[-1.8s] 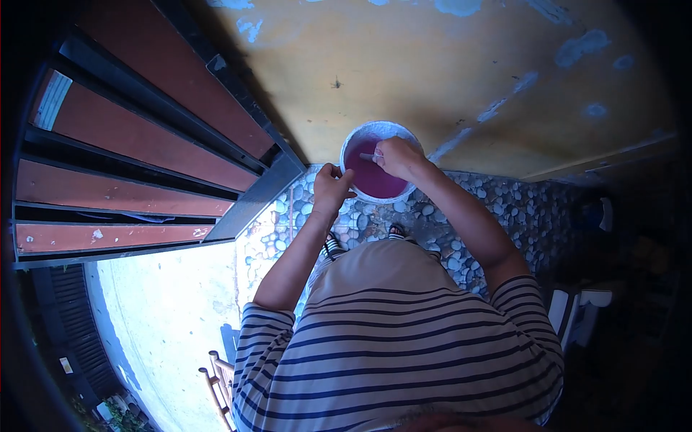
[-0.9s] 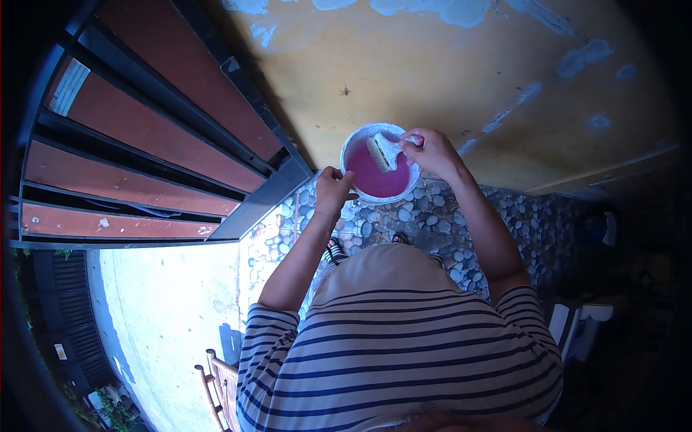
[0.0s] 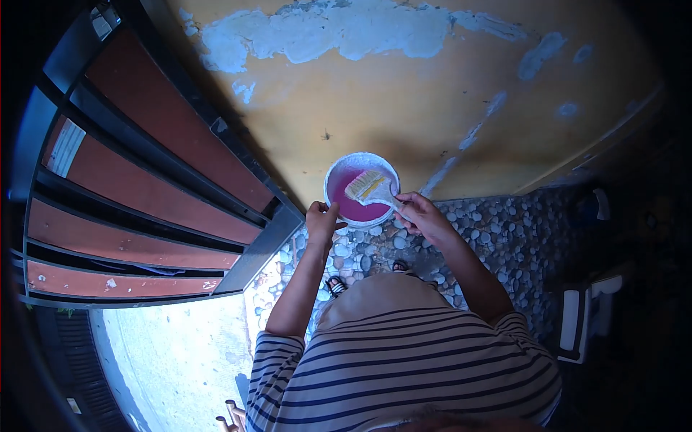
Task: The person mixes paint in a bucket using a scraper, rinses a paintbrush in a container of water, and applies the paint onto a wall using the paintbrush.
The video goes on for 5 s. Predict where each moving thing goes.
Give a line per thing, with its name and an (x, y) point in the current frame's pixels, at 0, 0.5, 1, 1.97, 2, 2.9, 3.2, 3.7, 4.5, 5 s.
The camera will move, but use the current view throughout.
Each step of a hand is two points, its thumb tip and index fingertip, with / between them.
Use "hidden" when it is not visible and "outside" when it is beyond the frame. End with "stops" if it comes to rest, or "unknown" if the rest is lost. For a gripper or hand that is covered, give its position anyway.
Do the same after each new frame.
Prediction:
white bucket of pink paint: (362, 190) (363, 184) (371, 182) (348, 192) (347, 192) (337, 209) (337, 214) stops
wide white paintbrush: (375, 191) (371, 181) (383, 183) (403, 88) (403, 84) (395, 94) (403, 80) (417, 51) (464, 19) (421, 109)
left hand: (337, 202)/(333, 209) (338, 196)/(333, 202) (348, 195)/(343, 201) (324, 200)/(318, 204) (323, 201)/(317, 206) (314, 221)/(310, 225) (314, 225)/(309, 229) stops
right hand: (400, 208)/(394, 200) (393, 203)/(387, 203) (405, 202)/(396, 204) (418, 107)/(411, 113) (419, 102)/(412, 107) (401, 114)/(396, 115) (411, 92)/(408, 99) (420, 81)/(416, 79) (474, 49)/(463, 45) (427, 120)/(423, 125)

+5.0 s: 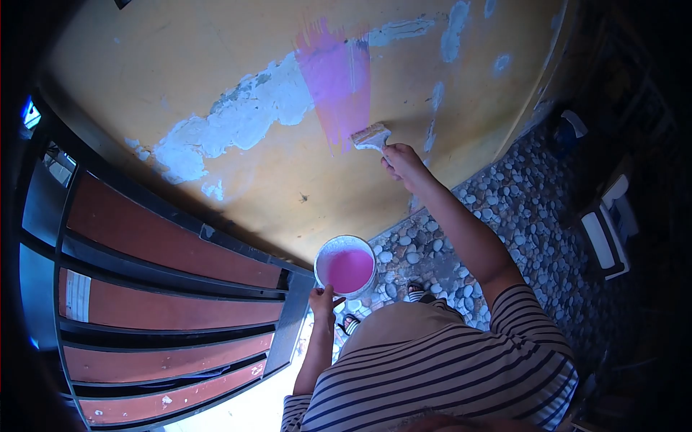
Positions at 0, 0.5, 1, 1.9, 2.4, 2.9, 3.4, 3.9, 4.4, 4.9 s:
wide white paintbrush: (373, 139) (344, 80) (334, 149) (348, 142) (374, 155) (390, 96) (402, 139) (402, 63) (367, 182) (334, 107)
right hand: (383, 147)/(382, 153) (363, 109)/(358, 113) (341, 157)/(343, 166) (357, 150)/(359, 162) (383, 167)/(382, 175) (405, 106)/(404, 122) (412, 150)/(410, 161) (417, 86)/(414, 101) (376, 189)/(377, 198) (351, 132)/(351, 146)

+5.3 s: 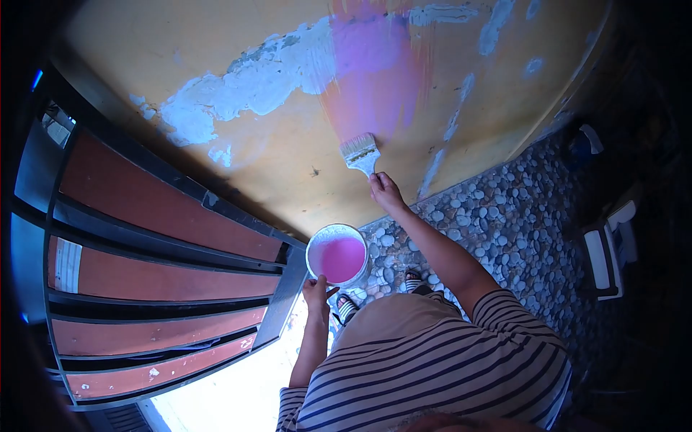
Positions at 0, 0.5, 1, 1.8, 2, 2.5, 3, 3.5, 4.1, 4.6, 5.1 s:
wide white paintbrush: (362, 156) (381, 128) (394, 165) (392, 135) (384, 165) (347, 82) (369, 184) (386, 84) (400, 165) (430, 93) (412, 133)
right hand: (370, 174)/(370, 183) (390, 139)/(390, 154) (399, 169)/(398, 180) (398, 153)/(399, 163) (389, 173)/(390, 183) (364, 112)/(366, 127) (372, 189)/(372, 200) (401, 113)/(398, 127) (403, 169)/(403, 181) (444, 118)/(436, 127) (417, 138)/(418, 150)

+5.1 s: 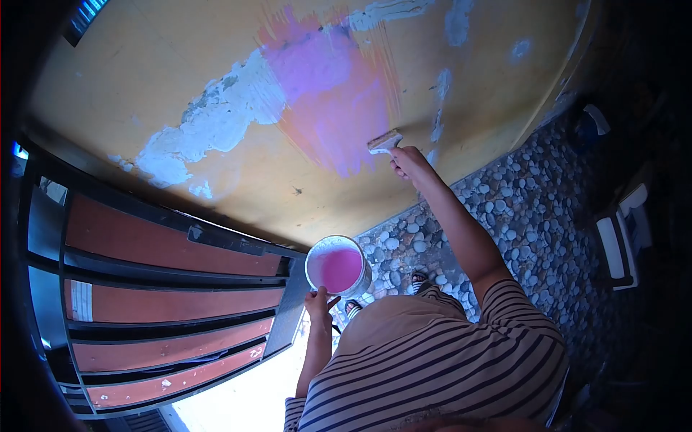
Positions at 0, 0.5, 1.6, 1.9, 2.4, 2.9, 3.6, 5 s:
white bucket of pink paint: (336, 266) (339, 263) (330, 274) (326, 276) (323, 276) (322, 276) (321, 277) (323, 289)
wide white paintbrush: (385, 144) (358, 126) (311, 115) (324, 167) (192, 70) (293, 150) (250, 101) (372, 187)
left hand: (324, 286)/(322, 289) (326, 284)/(324, 288) (318, 294)/(318, 296) (314, 295)/(315, 298) (312, 294)/(312, 297) (311, 293)/(311, 297) (311, 295)/(310, 300) (311, 305)/(309, 310)
right hand: (391, 149)/(393, 161) (375, 152)/(374, 161) (336, 143)/(333, 157) (334, 178)/(334, 190) (215, 83)/(221, 96) (309, 174)/(307, 184) (279, 126)/(277, 139) (381, 196)/(379, 202)

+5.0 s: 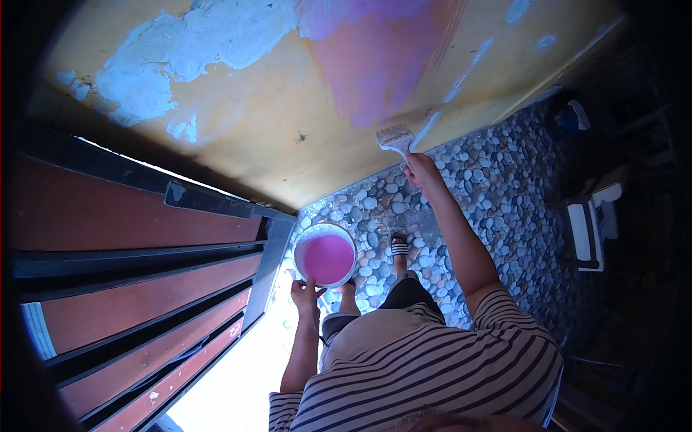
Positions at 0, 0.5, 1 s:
white bucket of pink paint: (324, 256) (332, 256) (339, 246)
wide white paintbrush: (397, 140) (405, 101) (409, 122)
left hand: (312, 275)/(308, 281) (320, 277)/(317, 282) (328, 270)/(324, 275)
right hand: (407, 151)/(402, 158) (419, 119)/(415, 128) (414, 128)/(413, 136)

